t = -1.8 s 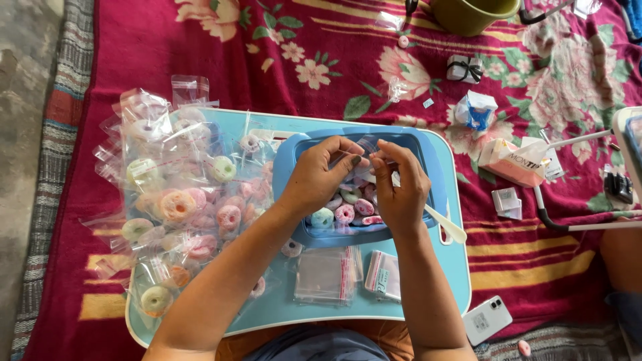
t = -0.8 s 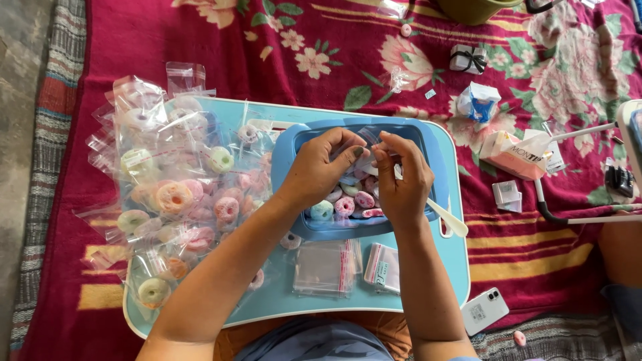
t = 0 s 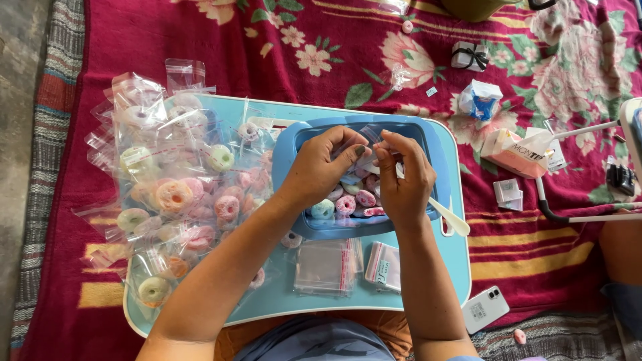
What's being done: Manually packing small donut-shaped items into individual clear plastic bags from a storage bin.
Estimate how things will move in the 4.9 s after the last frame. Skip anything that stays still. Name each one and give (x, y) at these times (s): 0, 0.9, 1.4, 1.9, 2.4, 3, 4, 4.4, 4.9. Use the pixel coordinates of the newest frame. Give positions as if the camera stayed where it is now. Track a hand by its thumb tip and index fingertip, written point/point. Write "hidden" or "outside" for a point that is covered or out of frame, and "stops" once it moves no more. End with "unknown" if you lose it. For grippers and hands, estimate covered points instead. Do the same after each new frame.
small clear plastic bag: (370, 139) (370, 140) (370, 140) (370, 140) (370, 146) (360, 156) (362, 154) (371, 143) (367, 156)
left hand: (363, 145)/(368, 148) (362, 146)/(368, 146) (361, 145)/(369, 152) (361, 144)/(370, 153) (363, 150)/(365, 148) (338, 123)/(365, 142) (357, 139)/(362, 137) (364, 153)/(368, 137) (359, 157)/(380, 160)
right hand: (382, 147)/(382, 131) (380, 148)/(382, 132) (383, 146)/(382, 130) (385, 146)/(382, 131) (372, 150)/(387, 135) (379, 162)/(367, 154) (359, 173)/(371, 138) (378, 153)/(376, 139) (372, 157)/(378, 127)

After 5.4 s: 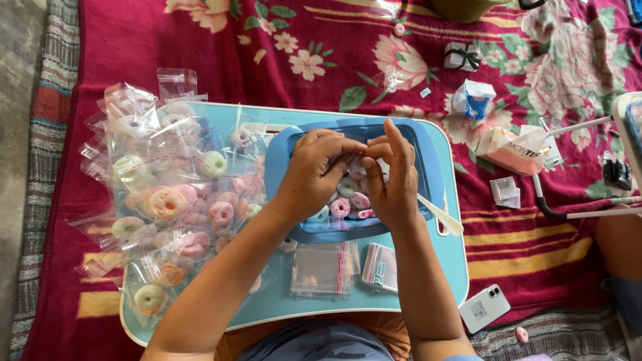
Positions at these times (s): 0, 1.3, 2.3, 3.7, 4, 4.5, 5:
blue plastic storage bin: (354, 180) (354, 180) (354, 180) (362, 173) (338, 143) (348, 158) (356, 179)
small clear plastic bag: (359, 158) (348, 135) (363, 140) (361, 180) (361, 173) (351, 174) (360, 183)
pale green donut-shaped piece: hidden hidden (403, 136) (365, 143) (378, 111) (348, 102) (384, 120)
left hand: (349, 154)/(363, 152) (332, 136)/(333, 134) (350, 153)/(346, 155) (354, 174)/(355, 165) (354, 162)/(356, 161) (338, 170)/(339, 167) (356, 166)/(355, 165)
right hand: (369, 156)/(388, 122) (348, 193)/(342, 179) (413, 149)/(428, 133) (381, 149)/(385, 123) (394, 113)/(382, 91) (365, 100)/(349, 74) (403, 125)/(410, 88)

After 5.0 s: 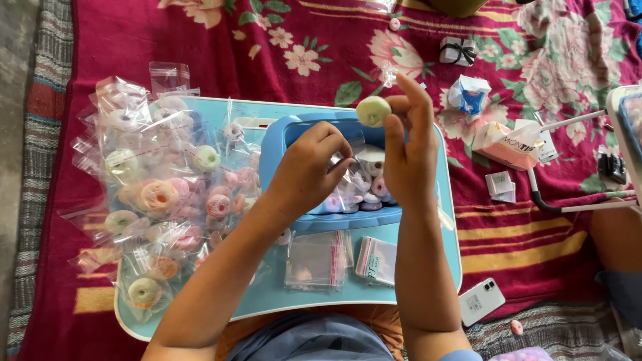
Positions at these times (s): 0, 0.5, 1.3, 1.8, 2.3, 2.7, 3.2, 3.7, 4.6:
small clear plastic bag: (351, 175) (347, 162) (338, 160) (339, 161) (336, 161) (334, 162) (335, 160) (335, 160) (333, 151)
pale green donut-shaped piece: (373, 111) (345, 130) (342, 149) (340, 160) (335, 164) stops
left hand: (347, 158)/(347, 157) (347, 158)/(348, 153) (340, 150)/(339, 150) (340, 143)/(338, 146) (338, 143)/(337, 144) (338, 143)/(336, 145) (339, 144)/(337, 144) (339, 146)/(337, 145) (337, 136)/(329, 128)
right hand: (392, 116)/(398, 79) (362, 131)/(348, 119) (340, 144)/(335, 146) (320, 162)/(335, 126) (335, 147)/(335, 124) (349, 151)/(334, 125) (350, 153)/(335, 125) (350, 153)/(335, 126) (353, 150)/(341, 120)

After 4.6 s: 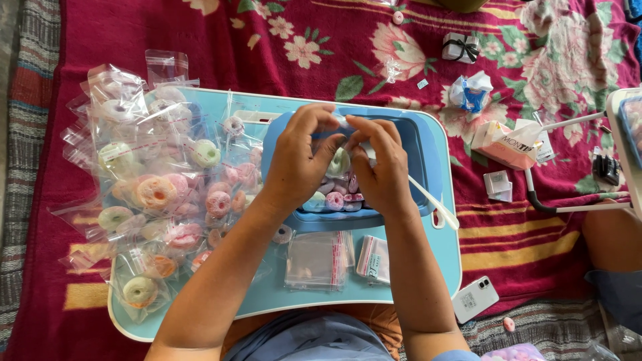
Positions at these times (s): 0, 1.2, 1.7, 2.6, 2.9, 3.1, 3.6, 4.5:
small clear plastic bag: (339, 148) (342, 109) (353, 133) (344, 114) (237, 152) (149, 165) (52, 221) (149, 283)
pale green donut-shaped piece: (338, 161) (338, 127) (344, 140) (347, 123) (253, 167) (165, 181) (97, 220) (160, 294)
left hand: (344, 134)/(336, 124) (338, 140)/(335, 115) (349, 153)/(353, 124) (345, 139)/(335, 119) (250, 183)/(242, 169) (168, 188)/(142, 169) (105, 231)/(74, 221) (155, 304)/(145, 290)
right hand: (359, 148)/(348, 117) (367, 168)/(366, 144) (368, 125)/(367, 116) (336, 197)/(336, 187) (341, 195)/(337, 188) (342, 197)/(338, 188) (346, 193)/(345, 182) (344, 194)/(343, 183)

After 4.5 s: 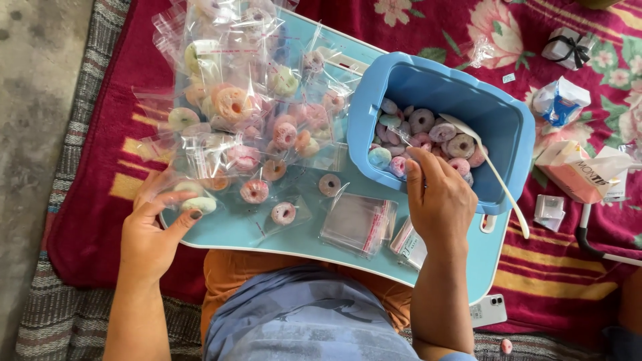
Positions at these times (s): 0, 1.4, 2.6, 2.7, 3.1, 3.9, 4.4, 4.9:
small clear plastic bag: (196, 191) (436, 109) hidden hidden hidden hidden hidden hidden
pale green donut-shaped piece: (199, 206) (421, 134) (411, 138) stops
small clear plastic bag: hidden hidden hidden hidden (375, 140) (367, 219) stops
left hand: (198, 211)/(191, 196) (435, 136)/(440, 114) (406, 118)/(434, 90) (410, 124)/(421, 107) (334, 148)/(338, 137) (363, 229)/(369, 235) (353, 241)/(360, 219) (339, 231)/(341, 214)
right hand: (414, 161)/(412, 150) (436, 165)/(474, 136) (504, 135)/(518, 116) (479, 134)/(499, 113) (349, 188)/(347, 198) (412, 270)/(423, 218) (437, 157)/(432, 158) (396, 154)/(382, 146)

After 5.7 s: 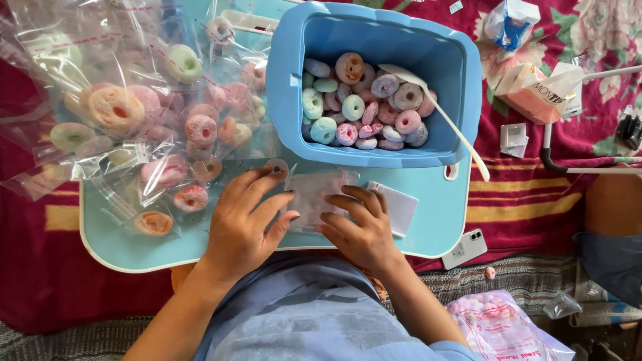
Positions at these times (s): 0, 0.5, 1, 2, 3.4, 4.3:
small clear plastic bag: (319, 199) (327, 201) (335, 211) (327, 213) (380, 68) (358, 29)
left hand: (300, 211)/(294, 193) (319, 216)/(315, 207) (323, 224)/(329, 224) (325, 210)/(326, 211) (383, 90)/(378, 61) (340, 47)/(346, 38)
right hand: (321, 220)/(325, 218) (363, 212)/(365, 206) (363, 231)/(350, 210) (334, 213)/(330, 212) (392, 68)/(411, 33) (350, 110)/(348, 88)

